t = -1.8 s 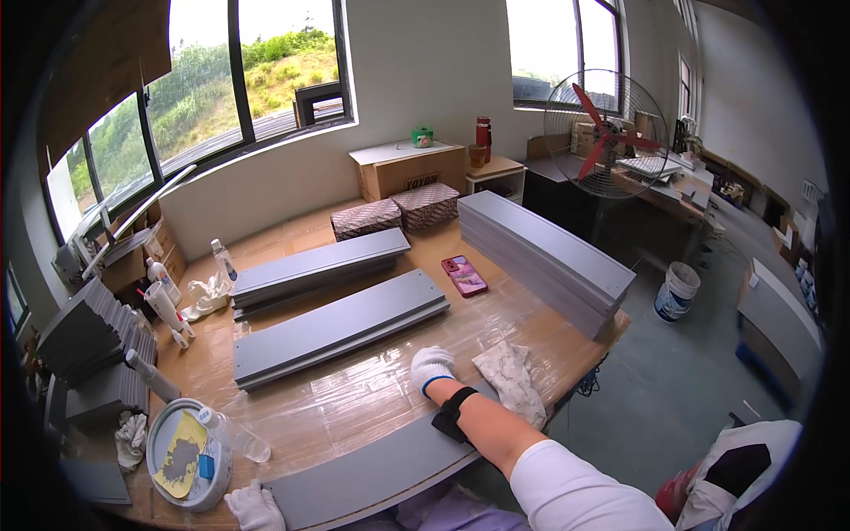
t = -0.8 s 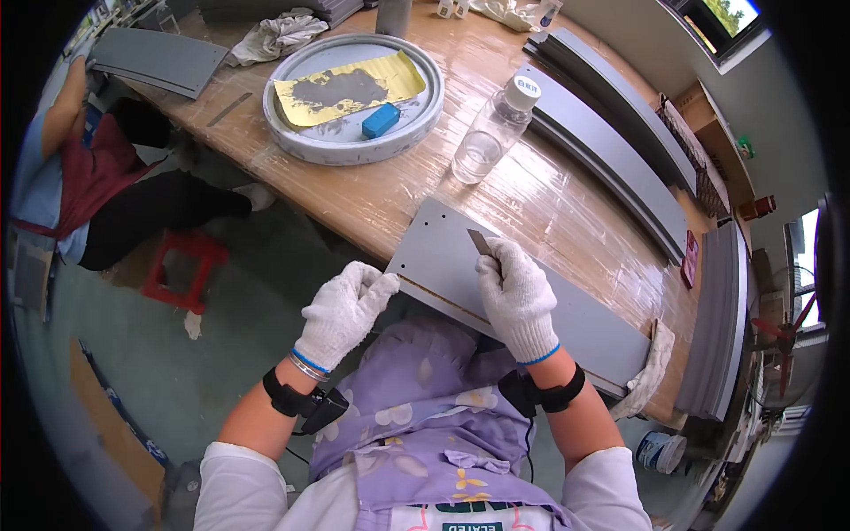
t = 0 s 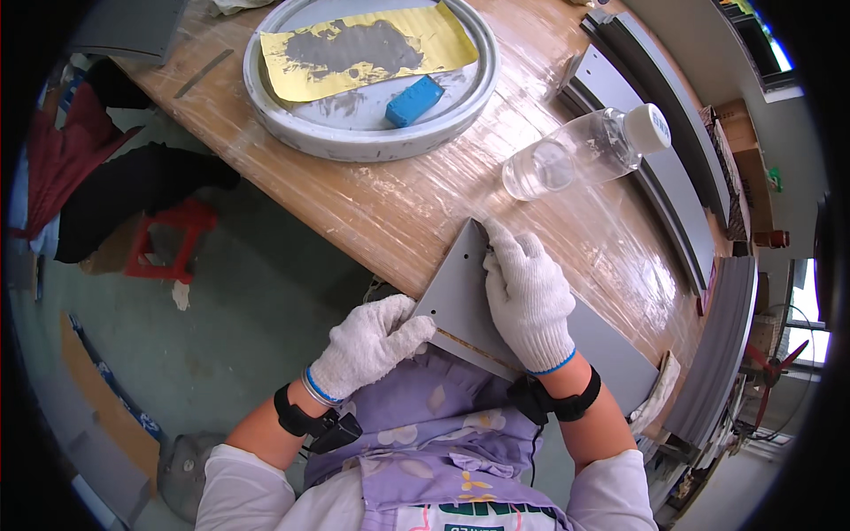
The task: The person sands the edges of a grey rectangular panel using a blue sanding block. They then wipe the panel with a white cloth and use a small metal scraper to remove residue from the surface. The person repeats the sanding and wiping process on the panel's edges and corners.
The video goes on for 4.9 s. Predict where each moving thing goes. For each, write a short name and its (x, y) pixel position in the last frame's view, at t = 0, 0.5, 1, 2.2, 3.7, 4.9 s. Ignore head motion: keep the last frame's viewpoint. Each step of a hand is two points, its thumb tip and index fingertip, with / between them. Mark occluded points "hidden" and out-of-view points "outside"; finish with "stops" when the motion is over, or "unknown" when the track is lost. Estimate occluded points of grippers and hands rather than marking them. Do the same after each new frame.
grey rectangular panel: (582, 339) (584, 334) (584, 331) (547, 332) (570, 351) (564, 340)
stained white cloth: (657, 392) (657, 392) (657, 392) (657, 392) (658, 378) (613, 451)
small metal scraper: (487, 240) (486, 239) hidden (449, 362) (582, 258) (582, 258)
left hand: (431, 320)/(425, 328) (430, 323)/(427, 329) (431, 321)/(428, 328) (346, 322)/(342, 321) (517, 321)/(535, 263) (426, 300)/(443, 242)
right hand: (494, 266)/(489, 226) (497, 270)/(486, 221) (492, 280)/(476, 230) (470, 371)/(453, 350) (660, 358)/(688, 348) (647, 443)/(662, 434)

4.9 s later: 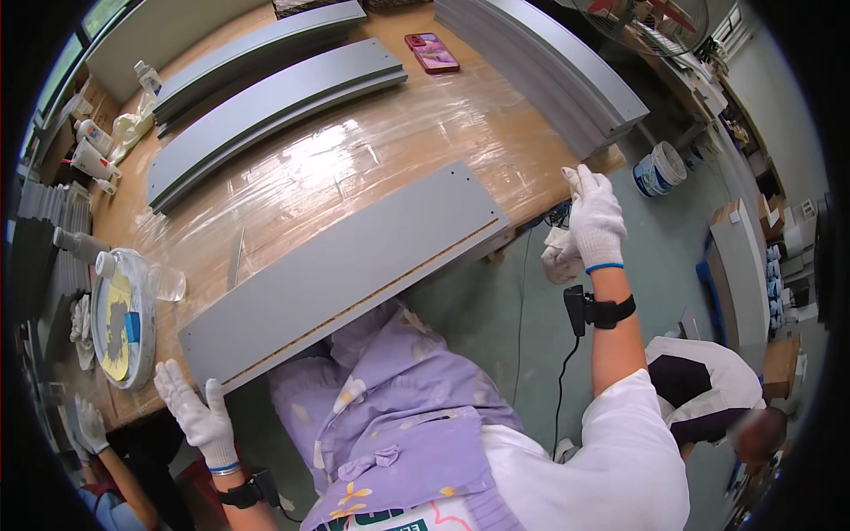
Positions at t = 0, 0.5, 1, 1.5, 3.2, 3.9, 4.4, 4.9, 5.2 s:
grey rectangular panel: (352, 272) (350, 250) (373, 197) (308, 251) (320, 295) (308, 306) (307, 308) (288, 326) (316, 320)
stained white cloth: (563, 246) (512, 240) (299, 223) (473, 183) (207, 489) (173, 309) (158, 357) (148, 400) (148, 400)
blue sanding block: (133, 327) (133, 327) (133, 327) (133, 327) (133, 327) (133, 327) (141, 327) (181, 368) (210, 414)
left hand: (210, 383)/(173, 362) (231, 367)/(217, 340) (206, 324)/(190, 325) (153, 373)/(165, 338) (298, 419)/(280, 395) (282, 374)/(298, 358) (282, 373)/(298, 356) (253, 383)/(266, 362) (267, 376)/(280, 358)
right hand: (577, 197)/(578, 170) (520, 179)/(510, 140) (285, 223)/(262, 202) (496, 123)/(483, 123) (235, 453)/(213, 442) (193, 267)/(176, 245) (138, 318)/(132, 319) (192, 370)/(168, 357) (218, 408)/(195, 405)

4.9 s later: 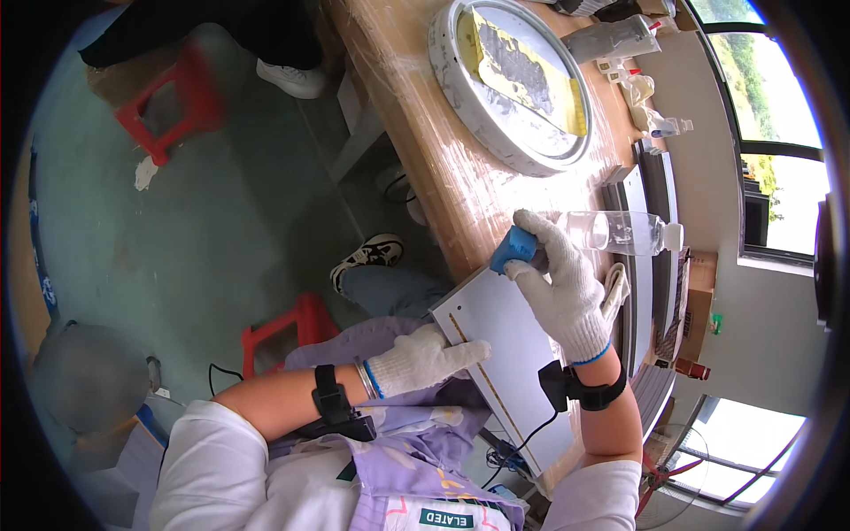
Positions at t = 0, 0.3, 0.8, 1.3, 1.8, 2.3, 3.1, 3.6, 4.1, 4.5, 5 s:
grey rectangular panel: (518, 365) (517, 386) (514, 386) (514, 353) (531, 400) (530, 403) (539, 382) (540, 384) (525, 366) (510, 363) (506, 374)
blue sanding block: (514, 250) (449, 291) (453, 289) (536, 224) (444, 312) (446, 321) (576, 222) (546, 246) (569, 230) (528, 243) (484, 275)
left hand: (484, 351)/(481, 338) (478, 351)/(467, 336) (482, 354)/(470, 339) (487, 348)/(482, 349) (520, 373)/(502, 370) (520, 377)/(502, 372) (512, 413)/(514, 385) (506, 427)/(514, 397) (484, 372)/(488, 356) (471, 353)/(474, 343) (472, 353)/(472, 344)
right hand: (511, 271)/(520, 217) (461, 311)/(454, 254) (471, 302)/(452, 250) (537, 246)/(534, 200) (480, 317)/(421, 271) (468, 323)/(415, 289) (583, 218)/(564, 194) (564, 242)/(541, 216) (567, 240)/(572, 206) (520, 264)/(537, 224) (494, 287)/(508, 239)

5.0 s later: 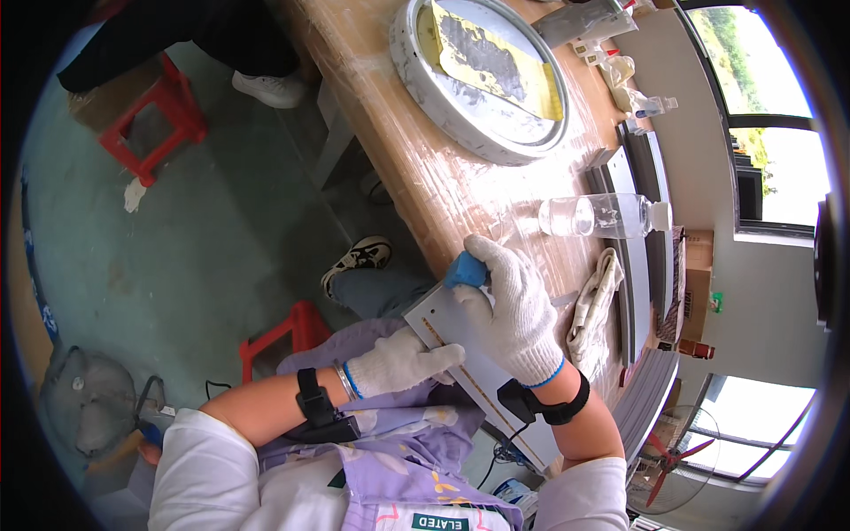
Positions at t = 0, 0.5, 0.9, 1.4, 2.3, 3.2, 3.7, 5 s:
grey rectangular panel: (498, 372) (493, 379) (499, 355) (488, 350) (496, 375) (499, 383) (494, 385) (490, 389)
blue sanding block: (465, 272) (458, 275) (515, 240) (514, 252) (562, 367) (572, 401) (567, 395) (589, 441)
left hand: (461, 353)/(462, 343) (460, 356)/(459, 343) (453, 351)/(457, 336) (438, 348)/(435, 343) (430, 337)/(431, 325) (461, 372)/(468, 383) (454, 370)/(463, 381) (459, 357)/(460, 352)
right hand: (477, 284)/(487, 234) (464, 297)/(465, 245) (519, 251)/(533, 221) (514, 266)/(535, 247) (557, 369)/(573, 360) (564, 406)/(587, 390) (557, 402)/(582, 388) (581, 439)/(600, 436)

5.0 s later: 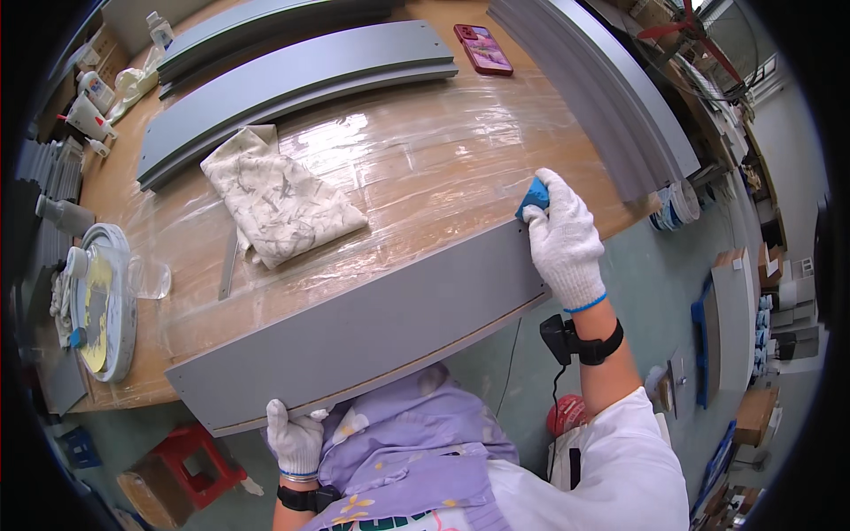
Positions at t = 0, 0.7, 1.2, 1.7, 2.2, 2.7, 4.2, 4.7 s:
grey rectangular panel: (372, 332) (374, 325) (360, 330) (351, 338) (331, 345) (358, 329) (368, 354) (378, 343)
blue sanding block: (534, 199) (531, 199) (472, 225) (422, 245) (555, 186) (567, 268) (536, 308) (547, 365)
left hand: (268, 399)/(284, 380) (262, 397)/(276, 376) (266, 393)/(282, 377) (272, 396)/(291, 380) (294, 390)/(305, 376) (303, 388)/(328, 366) (298, 389)/(326, 378) (291, 385)/(315, 371)
right hand: (521, 213)/(534, 174) (542, 204)/(546, 168) (480, 233)/(485, 191) (426, 256)/(428, 207) (554, 193)/(559, 163) (583, 273)/(571, 249) (534, 317)/(540, 283) (545, 370)/(547, 338)

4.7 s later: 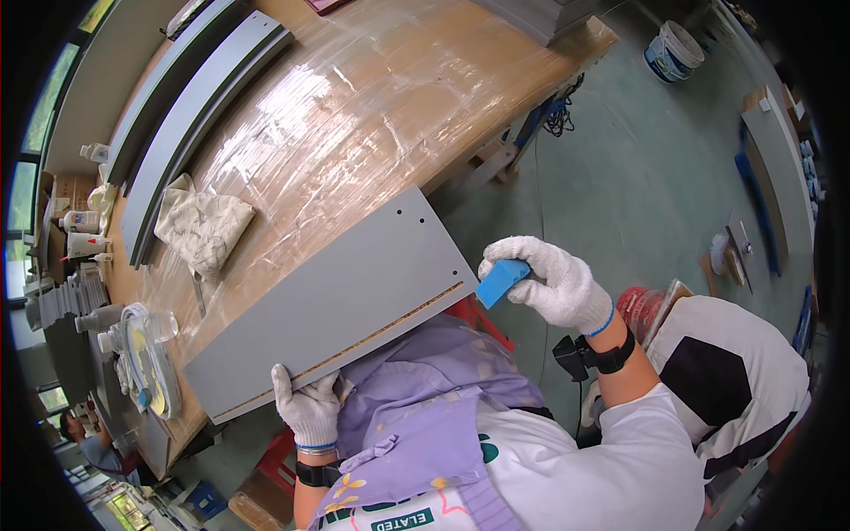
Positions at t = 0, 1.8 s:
grey rectangular panel: (339, 305) (312, 294)
blue sanding block: (502, 281) (491, 261)
right hand: (505, 287)/(489, 248) (490, 272)/(498, 238)

